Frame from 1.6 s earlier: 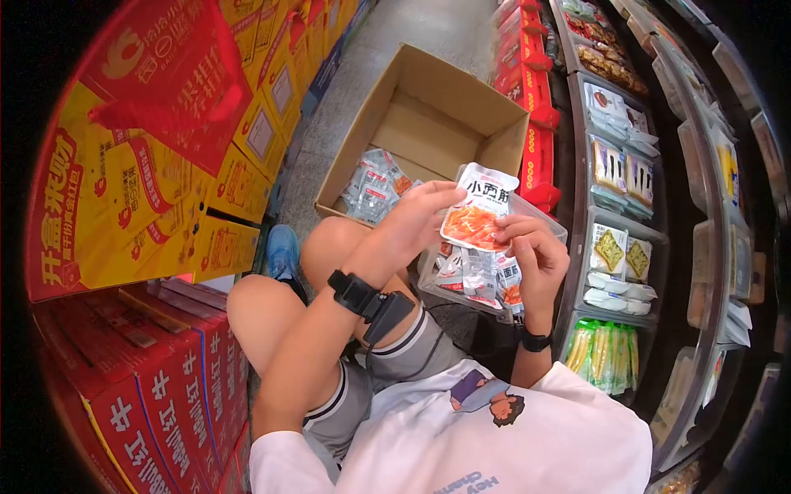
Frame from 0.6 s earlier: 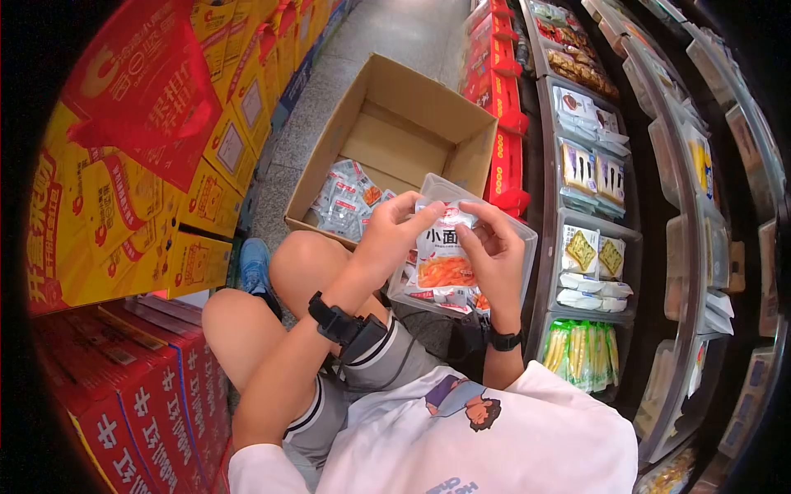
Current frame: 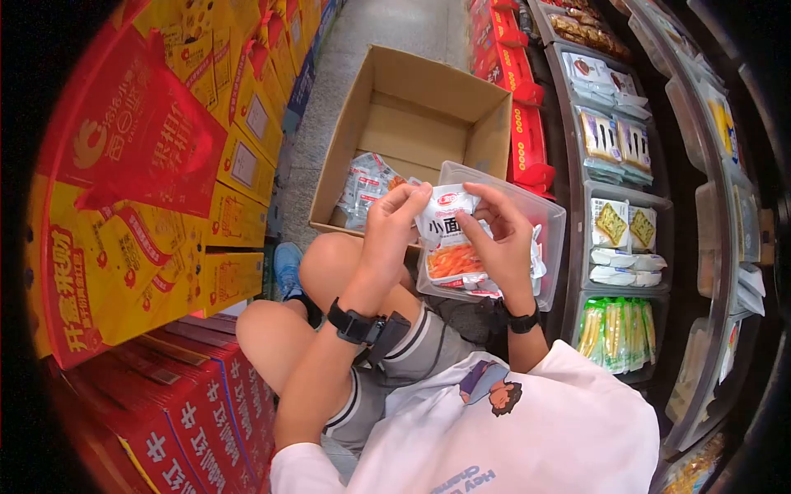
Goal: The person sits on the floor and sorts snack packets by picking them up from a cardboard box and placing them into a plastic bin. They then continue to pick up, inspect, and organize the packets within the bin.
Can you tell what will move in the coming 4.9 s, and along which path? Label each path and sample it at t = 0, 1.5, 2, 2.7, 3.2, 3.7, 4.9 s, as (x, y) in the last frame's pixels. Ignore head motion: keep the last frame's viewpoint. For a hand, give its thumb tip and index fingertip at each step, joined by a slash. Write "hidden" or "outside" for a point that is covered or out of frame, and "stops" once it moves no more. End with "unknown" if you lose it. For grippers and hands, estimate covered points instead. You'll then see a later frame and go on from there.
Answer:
white and orange snack packet: hidden (485, 220) (474, 210) (480, 229) (482, 249) (492, 262) (495, 276)
left hand: (424, 186)/(433, 194) (465, 227)/(460, 216) (472, 248)/(467, 222) (456, 199)/(459, 188) (471, 236)/(473, 197) (484, 248)/(477, 189) (485, 257)/(497, 219)
right hand: (458, 219)/(467, 185) (499, 228)/(500, 213) (470, 232)/(464, 220) (507, 259)/(509, 205) (499, 262)/(501, 227) (513, 273)/(518, 241) (494, 302)/(515, 272)

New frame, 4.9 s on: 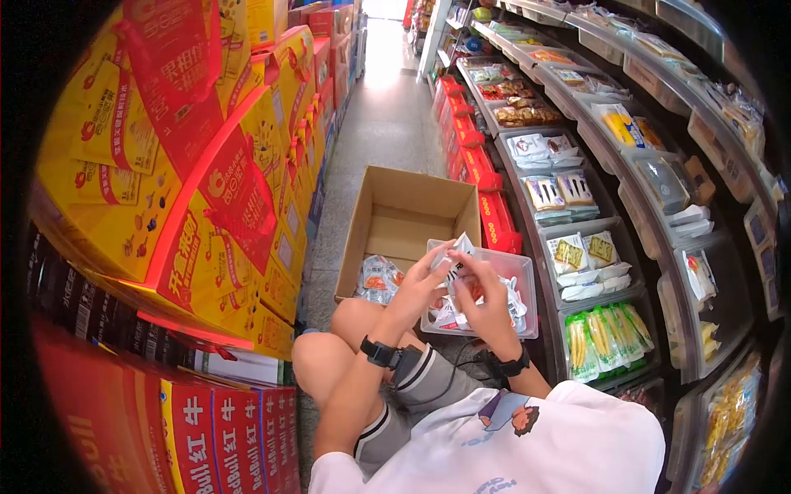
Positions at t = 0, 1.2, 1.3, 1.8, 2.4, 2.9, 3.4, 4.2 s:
white and orange snack packet: (455, 269) (450, 282) (450, 278) (433, 274) (403, 258) hidden hidden hidden
white and orange snack packet: hidden hidden hidden hidden (461, 295) (472, 294) (468, 278) (463, 255)
left hand: (446, 260)/(453, 246) (431, 251)/(448, 253) (430, 250)/(446, 251) (430, 273)/(423, 266) (416, 261)/(406, 257) (465, 291)/(453, 290) (462, 284)/(444, 269) (448, 263)/(444, 255)
right hand: (458, 284)/(460, 256) (461, 272)/(464, 246) (459, 270)/(462, 244) (442, 267)/(447, 245) (460, 259)/(457, 250) (477, 299)/(480, 289) (478, 292)/(480, 274) (484, 265)/(483, 252)

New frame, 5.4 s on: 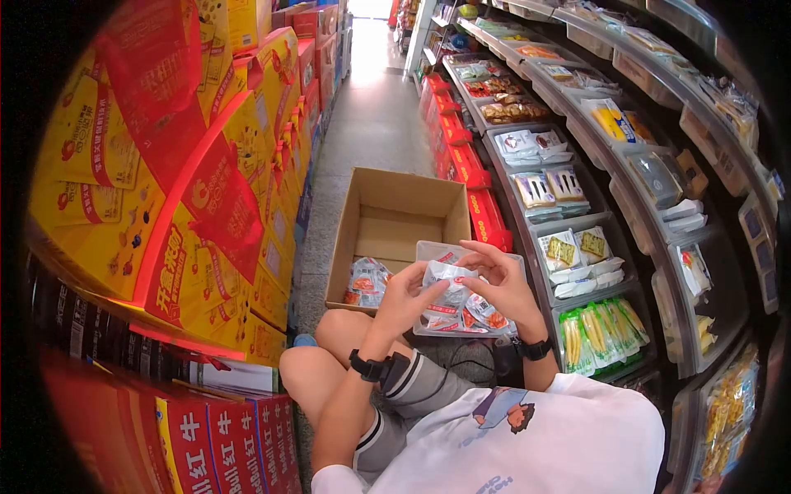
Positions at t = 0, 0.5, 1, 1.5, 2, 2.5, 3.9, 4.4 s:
white and orange snack packet: (449, 285) (442, 290) (448, 289) (433, 269) (404, 254) (388, 262) (386, 259) (392, 272)
left hand: (446, 286)/(445, 268) (439, 283)/(436, 262) (437, 274)/(433, 257) (430, 264)/(418, 244) (404, 261)/(391, 246) (389, 261)/(380, 254) (359, 256)/(372, 253) (362, 258)/(373, 263)
right hand: (464, 281)/(463, 242) (463, 273)/(459, 262) (463, 262)/(459, 250) (446, 254)/(447, 239) (419, 253)/(419, 231) (400, 255)/(400, 236) (398, 275)/(391, 255) (402, 272)/(395, 254)

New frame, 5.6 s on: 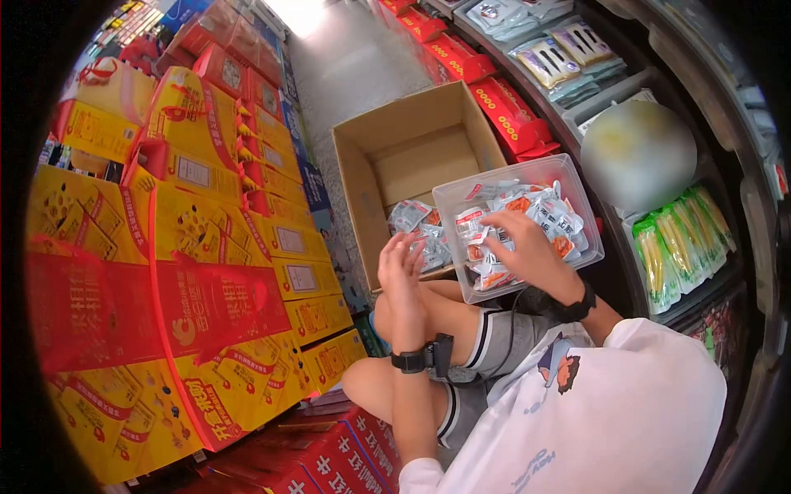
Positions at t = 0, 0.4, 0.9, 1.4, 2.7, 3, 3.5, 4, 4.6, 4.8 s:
white and orange snack packet: hidden (506, 272) (505, 273) (486, 334) (420, 374) (426, 366) (420, 358) (418, 385) stops
left hand: (399, 244)/(402, 234) (499, 259)/(498, 255) (487, 251)/(488, 252) (468, 325)/(450, 294) (425, 380)/(373, 374) (427, 378)/(360, 373) (430, 365)/(396, 356) (425, 383)/(397, 369) (392, 385)/(391, 374) (390, 383)/(390, 373)
right hand: (491, 243)/(488, 222) (519, 280)/(514, 271) (533, 256)/(531, 252) (528, 368)/(528, 368) (457, 392)/(449, 360) (466, 380)/(459, 350) (467, 375)/(455, 349) (415, 372)/(410, 366) (417, 372)/(420, 372) (421, 368)/(424, 368)

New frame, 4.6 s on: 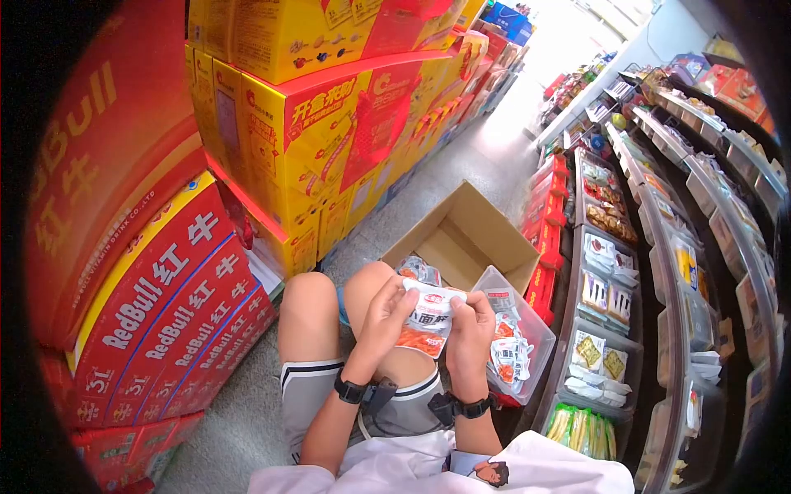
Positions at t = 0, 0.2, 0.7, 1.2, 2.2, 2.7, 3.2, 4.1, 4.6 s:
white and orange snack packet: (426, 319) (426, 317) (424, 309) (449, 285) hidden hidden hidden hidden hidden
white and orange snack packet: hidden hidden hidden hidden hidden hidden hidden (512, 333) (520, 307)
left hand: (414, 293)/(419, 288) (411, 291)/(415, 288) (411, 289)/(416, 282) (428, 299)/(417, 263) (444, 295)/(448, 277) (453, 300)/(457, 282) (500, 337)/(492, 322) (511, 346)/(506, 329) (510, 293)/(510, 294)
right hand: (456, 300)/(457, 302) (457, 302)/(460, 304) (449, 302)/(448, 288) (462, 295)/(462, 282) (500, 336)/(502, 327) (498, 352)/(509, 335) (503, 359)/(517, 335) (522, 336)/(525, 335) (539, 302)/(537, 298)

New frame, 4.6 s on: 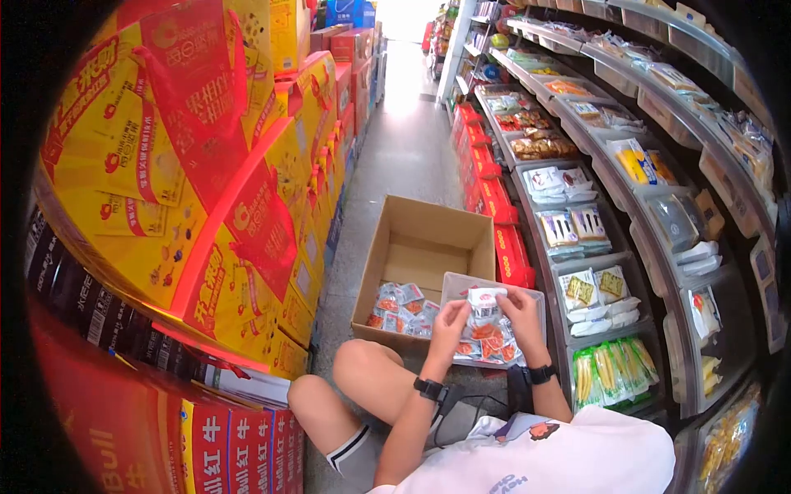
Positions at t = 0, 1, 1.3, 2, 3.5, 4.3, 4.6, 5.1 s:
white and orange snack packet: (484, 311) (465, 317) (465, 317) (452, 311) hidden hidden hidden hidden
white and orange snack packet: hidden hidden hidden hidden (472, 323) (469, 318) (473, 304) (480, 290)
left hand: (467, 306)/(469, 304) (447, 300)/(454, 293) (447, 301)/(455, 295) (434, 303)/(437, 294) (461, 317)/(462, 311) (453, 305)/(465, 305) (458, 304)/(446, 296) (459, 299)/(462, 294)
right hand: (499, 297)/(496, 292) (481, 300)/(476, 294) (482, 300)/(476, 295) (466, 318)/(463, 303) (488, 325)/(490, 315) (473, 317)/(471, 311) (489, 296)/(491, 296) (491, 304)/(489, 291)

